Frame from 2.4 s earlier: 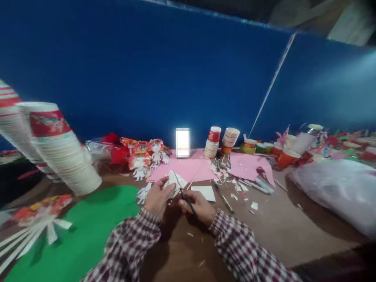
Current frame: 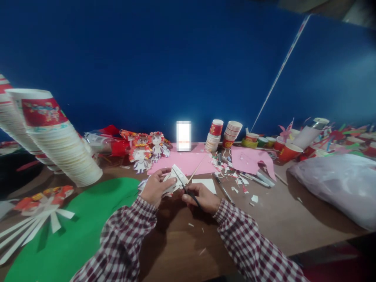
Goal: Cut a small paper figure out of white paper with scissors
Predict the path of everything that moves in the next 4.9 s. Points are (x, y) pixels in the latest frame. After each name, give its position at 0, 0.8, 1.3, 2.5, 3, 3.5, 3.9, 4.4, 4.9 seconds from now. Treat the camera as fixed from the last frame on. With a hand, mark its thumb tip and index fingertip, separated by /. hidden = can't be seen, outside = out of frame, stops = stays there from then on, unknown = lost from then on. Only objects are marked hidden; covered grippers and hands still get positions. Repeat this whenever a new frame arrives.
left hand: (179, 178)/(172, 170) (179, 179)/(173, 171) (179, 175)/(173, 169) (182, 178)/(178, 177) unknown

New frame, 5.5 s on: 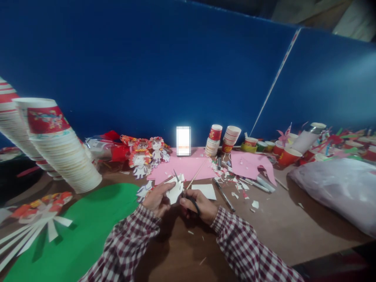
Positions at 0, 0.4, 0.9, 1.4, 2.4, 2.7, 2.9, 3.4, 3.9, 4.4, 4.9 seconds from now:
white paper figure cutout: (175, 189) (177, 190) (179, 190) (179, 189) (181, 187) (181, 188) (181, 189) (182, 187) stops
left hand: (177, 182)/(178, 183) (178, 181)/(171, 173) stops
right hand: (180, 201)/(183, 208) (177, 203)/(180, 206) (179, 207)/(178, 203) (178, 207)/(177, 203) (176, 204)/(179, 203) (176, 205)/(179, 205) (177, 204)/(179, 205) (176, 201)/(180, 204) (177, 201)/(179, 203) (177, 200)/(180, 206) (177, 200)/(185, 209)

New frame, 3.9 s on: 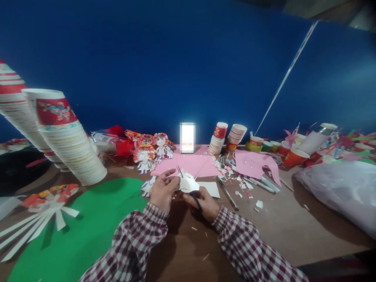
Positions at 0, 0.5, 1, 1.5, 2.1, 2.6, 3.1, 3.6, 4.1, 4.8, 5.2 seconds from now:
black-handled scissors: (188, 188) (188, 188) (188, 189) (187, 190) (186, 190) (187, 189) (187, 188) (199, 178) (200, 180) (195, 181) (187, 187)
white paper figure cutout: (187, 183) (187, 183) (187, 182) (186, 181) (187, 180) (188, 180) (189, 181) (182, 180) (183, 187) (179, 184) (168, 182)
left hand: (182, 176)/(174, 170) (181, 177)/(174, 171) (181, 177)/(174, 171) (181, 177)/(173, 172) (181, 176)/(174, 173) (182, 176)/(175, 174) (182, 177)/(175, 174) (176, 173)/(169, 169) (181, 176)/(175, 169) (181, 175)/(177, 174) (172, 170)/(168, 169)
right hand: (182, 197)/(183, 200) (182, 196)/(184, 202) (181, 196)/(189, 206) (180, 197)/(180, 198) (180, 195)/(182, 200) (180, 194)/(183, 201) (179, 195)/(184, 203) (192, 180)/(191, 182) (187, 189)/(191, 180) (183, 191)/(187, 180) (180, 196)/(179, 195)

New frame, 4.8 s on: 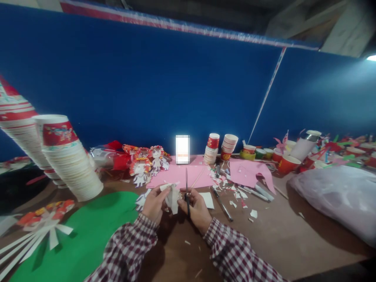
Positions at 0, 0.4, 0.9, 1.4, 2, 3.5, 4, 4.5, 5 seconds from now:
black-handled scissors: (187, 193) (179, 199) (180, 199) (181, 197) stops
white paper figure cutout: (172, 197) (162, 195) (165, 194) (170, 195) (177, 199) stops
left hand: (173, 187)/(170, 186) (165, 182)/(162, 181) (166, 184)/(162, 185) (170, 185)/(169, 188) (176, 188)/(174, 188) stops
right hand: (175, 203)/(180, 192) (172, 208)/(172, 207) (173, 207)/(175, 205) (173, 209)/(174, 207) (172, 212)/(170, 201) stops

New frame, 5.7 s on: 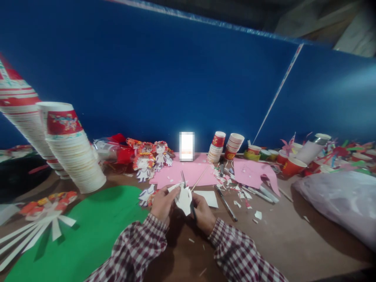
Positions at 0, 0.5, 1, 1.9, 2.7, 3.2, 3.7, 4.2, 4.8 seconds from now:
white paper figure cutout: (183, 197) (182, 198) (180, 199) (177, 200) (173, 200) (171, 201) (174, 194) stops
left hand: (183, 187)/(179, 187) (182, 187)/(179, 187) (181, 187)/(179, 187) (181, 187)/(178, 189) (179, 189)/(178, 190) (179, 189)/(177, 191) (182, 188)/(181, 190) (181, 189)/(177, 193) (180, 191)/(179, 195)
right hand: (178, 208)/(175, 200) (179, 206)/(175, 202) (179, 207)/(176, 203) (180, 208)/(178, 206) (182, 209)/(183, 212) stops

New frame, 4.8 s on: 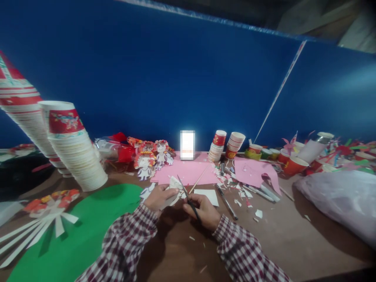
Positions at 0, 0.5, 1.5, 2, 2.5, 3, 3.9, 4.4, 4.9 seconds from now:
black-handled scissors: (187, 197) (188, 198) (188, 200) (188, 200) (188, 200) (193, 189) (186, 195) stops
white paper figure cutout: (175, 190) (174, 191) (174, 192) (174, 193) (174, 193) (178, 179) (172, 180) stops
left hand: (181, 189)/(179, 193) (181, 191)/(178, 194) (180, 192)/(178, 196) (180, 193)/(179, 196) (180, 193)/(178, 196) (164, 171)/(177, 181) (183, 181)/(181, 184) (183, 183)/(180, 188) (184, 183)/(181, 188)
right hand: (181, 208)/(183, 207) (182, 209)/(185, 210) (184, 212)/(187, 213) (183, 212)/(185, 212) (184, 212)/(187, 214) (187, 194)/(187, 200) (176, 203)/(177, 199) stops

